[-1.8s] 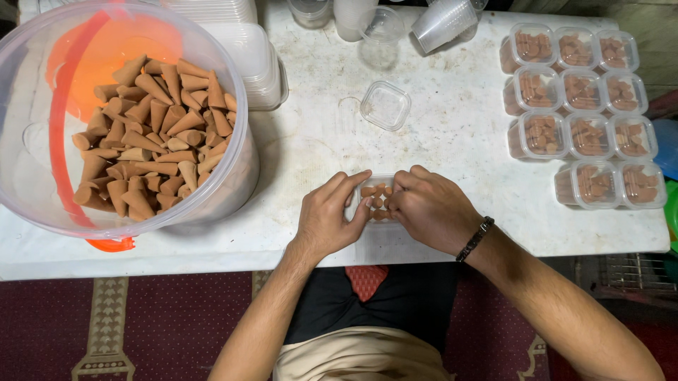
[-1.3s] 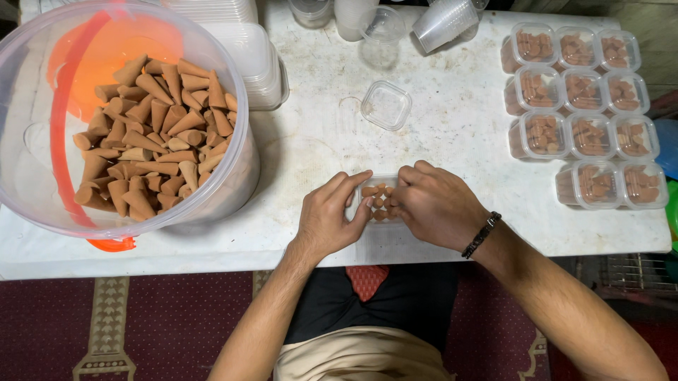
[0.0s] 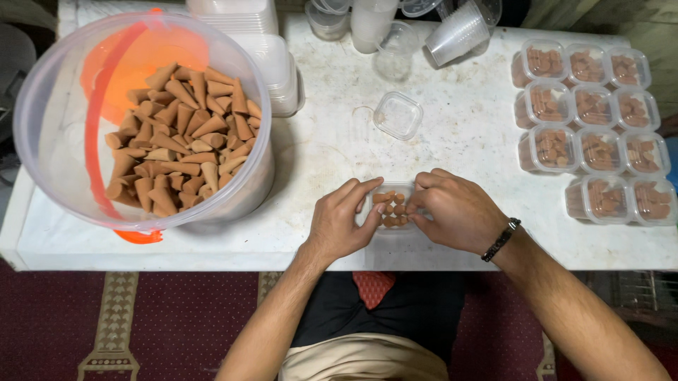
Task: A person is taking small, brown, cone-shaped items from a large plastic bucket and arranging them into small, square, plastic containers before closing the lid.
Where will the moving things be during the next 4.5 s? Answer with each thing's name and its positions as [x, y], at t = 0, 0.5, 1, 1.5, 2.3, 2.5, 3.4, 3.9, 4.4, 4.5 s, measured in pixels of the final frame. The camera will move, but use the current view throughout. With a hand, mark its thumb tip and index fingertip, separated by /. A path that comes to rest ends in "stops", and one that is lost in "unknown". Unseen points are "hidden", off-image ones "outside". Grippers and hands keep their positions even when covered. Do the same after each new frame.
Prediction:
tan cone: hidden hidden hidden hidden [203, 103] [381, 173] [399, 197] [387, 202] stops
left hand: [378, 205]/[381, 183] [327, 242]/[323, 211] [183, 151]/[148, 166] [229, 179]/[209, 193] [219, 108]/[165, 145] [384, 182]/[356, 196] [394, 200]/[389, 192] [370, 197]/[378, 178] [373, 196]/[380, 174] [381, 196]/[381, 171]
right hand: [418, 217]/[419, 216] [327, 186]/[320, 174] [177, 104]/[167, 103] [195, 114]/[183, 111] [269, 87]/[265, 68] [404, 115]/[399, 96] [412, 198]/[405, 195] [400, 207]/[395, 203] stops

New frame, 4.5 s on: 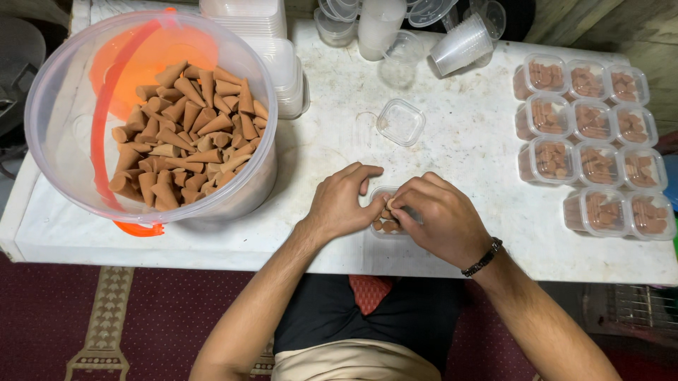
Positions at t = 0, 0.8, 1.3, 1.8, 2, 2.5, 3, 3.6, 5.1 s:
left hand: [380, 197]/[381, 172] [375, 197]/[375, 169] [381, 198]/[376, 168] [380, 197]/[376, 168] [379, 196]/[376, 169] [379, 192]/[376, 166] [380, 192]/[375, 167] [377, 205]/[376, 167] [133, 134]/[140, 135]
right hand: [396, 212]/[396, 209] [397, 208]/[395, 205] [395, 214]/[398, 205] [401, 214]/[403, 205] [395, 215]/[398, 204] [400, 211]/[402, 201] [403, 209]/[406, 198] [404, 209]/[406, 198] [241, 146]/[239, 141]

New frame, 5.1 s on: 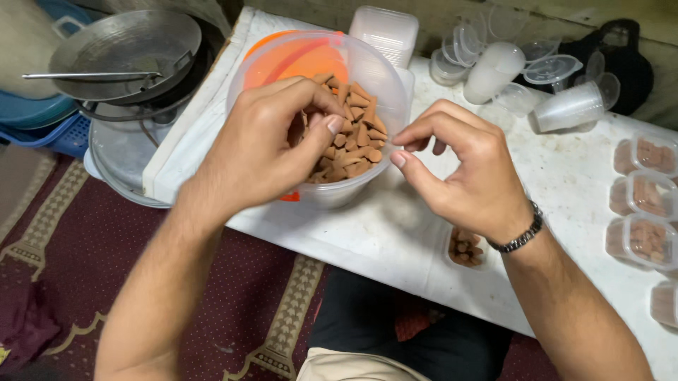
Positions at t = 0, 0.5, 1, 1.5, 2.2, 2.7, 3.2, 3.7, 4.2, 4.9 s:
tan cone: hidden hidden hidden hidden hidden [406, 153] [508, 243] [482, 239] stops
left hand: [333, 121]/[334, 123] [327, 134]/[319, 132] [315, 123]/[310, 128] [316, 123]/[311, 127] [315, 126]/[310, 129] [362, 111]/[360, 118] [477, 211]/[490, 206] [465, 230]/[472, 203] stops
right hand: [394, 150]/[396, 145] [361, 150]/[358, 147] [357, 164]/[356, 162] [360, 164]/[357, 162] [356, 158]/[355, 156] [415, 145]/[411, 131] [520, 247]/[522, 237] [488, 247]/[486, 243] [484, 250]/[483, 246] [497, 249]/[492, 242]

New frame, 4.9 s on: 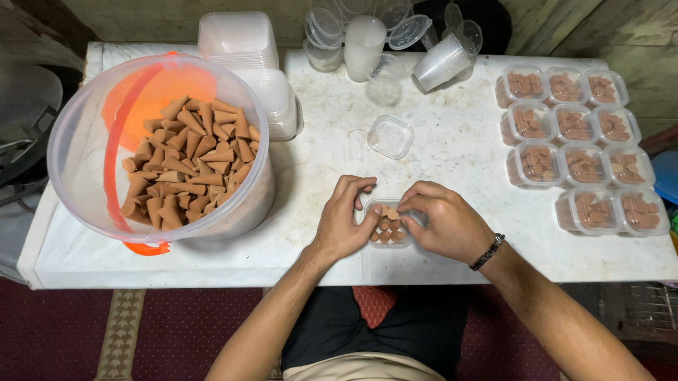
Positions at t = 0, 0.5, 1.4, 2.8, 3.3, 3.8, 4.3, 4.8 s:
tan cone: hidden hidden hidden [400, 208] [386, 228] [378, 229] stops
left hand: [376, 209]/[374, 183] [241, 204]/[238, 181] [206, 158]/[194, 146] [381, 212]/[384, 207] [362, 229]/[369, 186] [362, 230]/[370, 188] [367, 230]/[370, 189] [370, 229]/[372, 191]
right hand: [406, 218]/[401, 212] [281, 181]/[276, 178] [204, 136]/[196, 137] [414, 217]/[410, 199] [399, 232]/[392, 225] [386, 235]/[387, 236] [386, 233]/[387, 231] [390, 233]/[390, 228]

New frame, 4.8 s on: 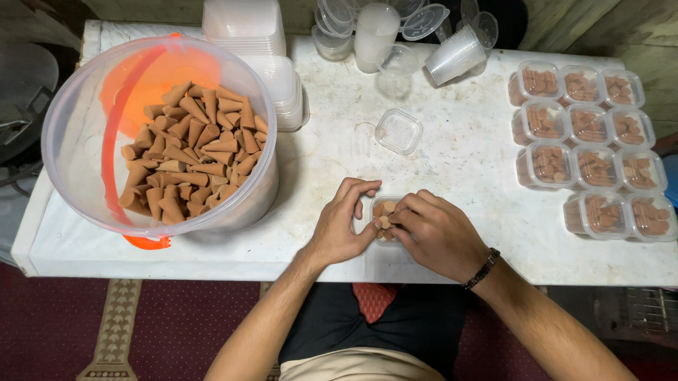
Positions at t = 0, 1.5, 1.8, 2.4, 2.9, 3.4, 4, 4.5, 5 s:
tan cone: hidden hidden hidden hidden hidden [240, 178] [425, 227] [431, 215] [411, 225]
left hand: [376, 225]/[380, 187] [204, 217]/[206, 194] [210, 212]/[218, 206] [211, 211]/[218, 191] [170, 219]/[176, 212] [200, 170]/[204, 192] [408, 239]/[412, 228] [378, 199]/[383, 185] [379, 220]/[384, 181]
right hand: [397, 230]/[397, 225] [208, 141]/[200, 134] [207, 140]/[201, 134] [207, 139]/[202, 134] [210, 139]/[203, 133] [291, 123]/[288, 115] [433, 243]/[422, 226] [438, 220]/[433, 211] [415, 232]/[406, 223]

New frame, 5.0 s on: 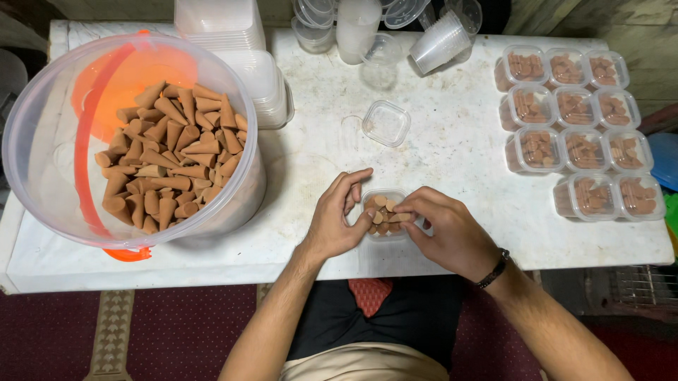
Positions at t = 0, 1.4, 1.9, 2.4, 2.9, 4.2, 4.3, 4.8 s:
left hand: [369, 213]/[372, 173] [373, 214]/[375, 174] [374, 213]/[375, 173] [375, 208]/[374, 173] [237, 255]/[237, 215] [211, 203]/[209, 198] [210, 204]/[208, 199] [179, 146]/[174, 138]
right hand: [406, 223]/[396, 215] [404, 227]/[400, 223] [401, 226]/[397, 219] [401, 223]/[399, 213] [299, 172]/[294, 162] [170, 126]/[147, 110] [171, 126]/[147, 110] [252, 75]/[245, 54]

